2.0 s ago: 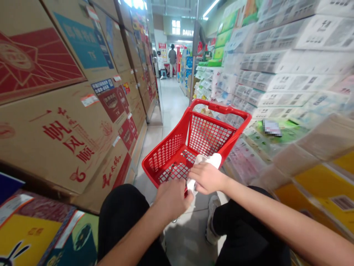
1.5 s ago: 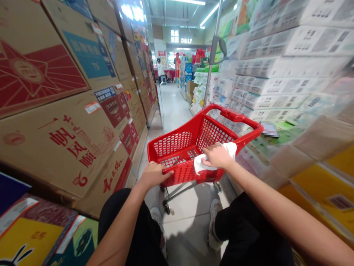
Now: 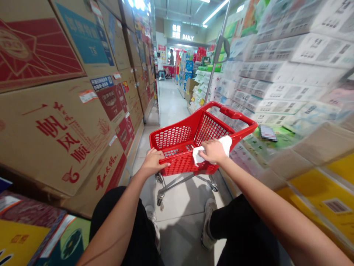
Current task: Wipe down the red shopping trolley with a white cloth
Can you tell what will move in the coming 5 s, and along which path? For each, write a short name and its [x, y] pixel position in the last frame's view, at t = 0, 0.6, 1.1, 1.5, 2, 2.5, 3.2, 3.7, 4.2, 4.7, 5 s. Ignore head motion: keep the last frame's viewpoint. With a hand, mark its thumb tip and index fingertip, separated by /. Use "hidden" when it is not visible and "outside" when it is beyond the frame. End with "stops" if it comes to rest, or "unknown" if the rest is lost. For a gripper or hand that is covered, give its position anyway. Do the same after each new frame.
white cloth: [211, 150] [200, 153] [185, 154] [218, 146] [184, 157] [208, 153] [218, 151] [187, 159] [189, 157] [217, 147] [186, 159]
left hand: [171, 164]/[164, 164] [165, 162]/[159, 161] [168, 158]/[166, 158] [171, 158]/[162, 157] [169, 158]/[164, 158] [171, 160]/[164, 160] [169, 162]/[161, 161] [169, 159]/[161, 159] [171, 156]/[169, 158] [173, 160]/[166, 161] [168, 158]/[166, 161]
right hand: [199, 151]/[203, 149] [192, 149]/[199, 148] [168, 156]/[174, 155] [209, 138]/[213, 143] [172, 152]/[176, 155] [194, 145]/[196, 150] [202, 144]/[204, 148] [186, 149]/[190, 151] [175, 150]/[178, 154] [208, 139]/[212, 142] [176, 151]/[180, 155]

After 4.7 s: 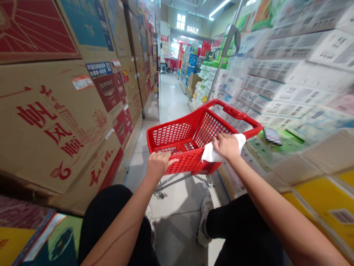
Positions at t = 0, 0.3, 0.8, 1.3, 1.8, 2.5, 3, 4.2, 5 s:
white cloth: [221, 148] [188, 159] [219, 149] [189, 157] [189, 157] [202, 152] [209, 148] [181, 159] [183, 161]
left hand: [175, 159]/[167, 159] [170, 157]/[167, 160] [172, 158]/[163, 158] [169, 155]/[162, 154] [170, 153]/[166, 156] [171, 155]/[164, 155] [171, 155]/[163, 155] [168, 155]/[163, 156] [168, 157]/[163, 158]
right hand: [213, 139]/[217, 142] [178, 150]/[182, 154] [207, 141]/[211, 146] [186, 148]/[192, 149] [172, 148]/[175, 153] [191, 143]/[194, 148] [201, 140]/[206, 140] [172, 150]/[177, 152] [177, 152]/[182, 154]

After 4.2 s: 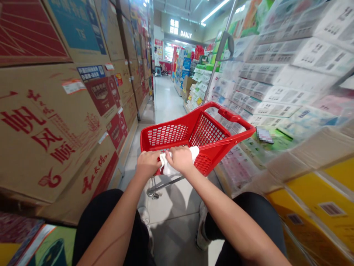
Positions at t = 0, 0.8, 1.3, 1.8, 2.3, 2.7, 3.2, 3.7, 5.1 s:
white cloth: [177, 160] [179, 162] [190, 157] [207, 150] [186, 159] [206, 154] [203, 155] [183, 160] [194, 158]
right hand: [168, 152]/[173, 154] [173, 153]/[178, 155] [180, 151]/[184, 153] [195, 144]/[200, 147] [181, 150]/[186, 151] [187, 146]/[192, 150] [194, 145]/[197, 149] [168, 154]/[172, 157] [182, 152]/[185, 154]

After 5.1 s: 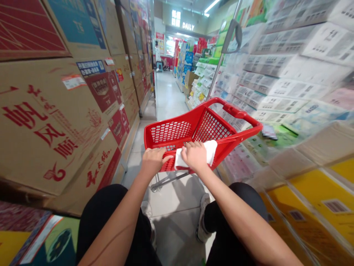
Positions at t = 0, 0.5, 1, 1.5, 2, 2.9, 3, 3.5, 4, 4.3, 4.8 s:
red shopping trolley: [196, 139] [195, 140] [196, 140] [190, 143] [187, 144] [181, 134] [181, 135] [173, 139] [174, 140] [173, 143] [180, 143]
white cloth: [195, 154] [216, 149] [181, 155] [227, 145] [234, 147] [214, 156] [212, 156] [210, 149] [195, 170] [200, 156] [198, 147]
left hand: [171, 156]/[164, 155] [169, 156]/[161, 155] [162, 156]/[159, 157] [159, 156]/[151, 157] [155, 153]/[149, 151] [199, 144]/[194, 141] [195, 145]/[191, 142] [178, 148]/[180, 146] [166, 150]/[173, 148] [164, 151]/[167, 150] [163, 144]/[166, 149]
right hand: [184, 148]/[187, 150] [204, 142]/[207, 145] [164, 156]/[168, 154] [223, 138]/[225, 127] [240, 134]/[238, 134] [225, 145]/[219, 146] [228, 146]/[220, 147] [234, 113]/[237, 121] [197, 147]/[189, 136] [202, 136]/[194, 133] [204, 126]/[203, 128]

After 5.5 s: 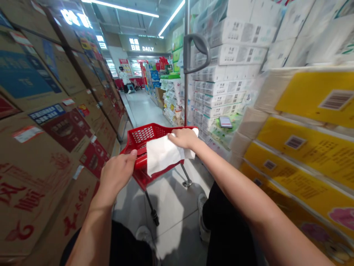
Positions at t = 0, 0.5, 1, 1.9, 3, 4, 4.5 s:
red shopping trolley: [156, 157] [159, 152] [157, 151] [160, 147] [156, 148] [154, 152] [151, 152]
white cloth: [167, 151] [163, 146] [170, 144] [163, 143] [170, 144] [164, 147] [150, 153]
left hand: [135, 152]/[134, 162] [133, 145]/[133, 153] [132, 147]/[133, 153] [136, 145]/[137, 152] [134, 149]/[135, 156] [122, 154]/[132, 153] [111, 165]/[124, 156]
right hand: [167, 134]/[174, 138] [154, 142]/[162, 138] [169, 130]/[178, 136] [143, 146]/[146, 145] [169, 138]/[167, 130] [153, 139]/[158, 137] [122, 155]/[134, 154]

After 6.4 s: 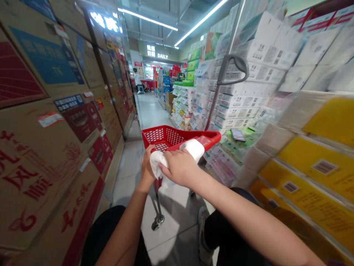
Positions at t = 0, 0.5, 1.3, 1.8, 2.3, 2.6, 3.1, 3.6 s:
white cloth: [176, 157] [183, 157] [194, 158] [185, 156] [193, 156] [191, 155] [187, 156] [189, 153]

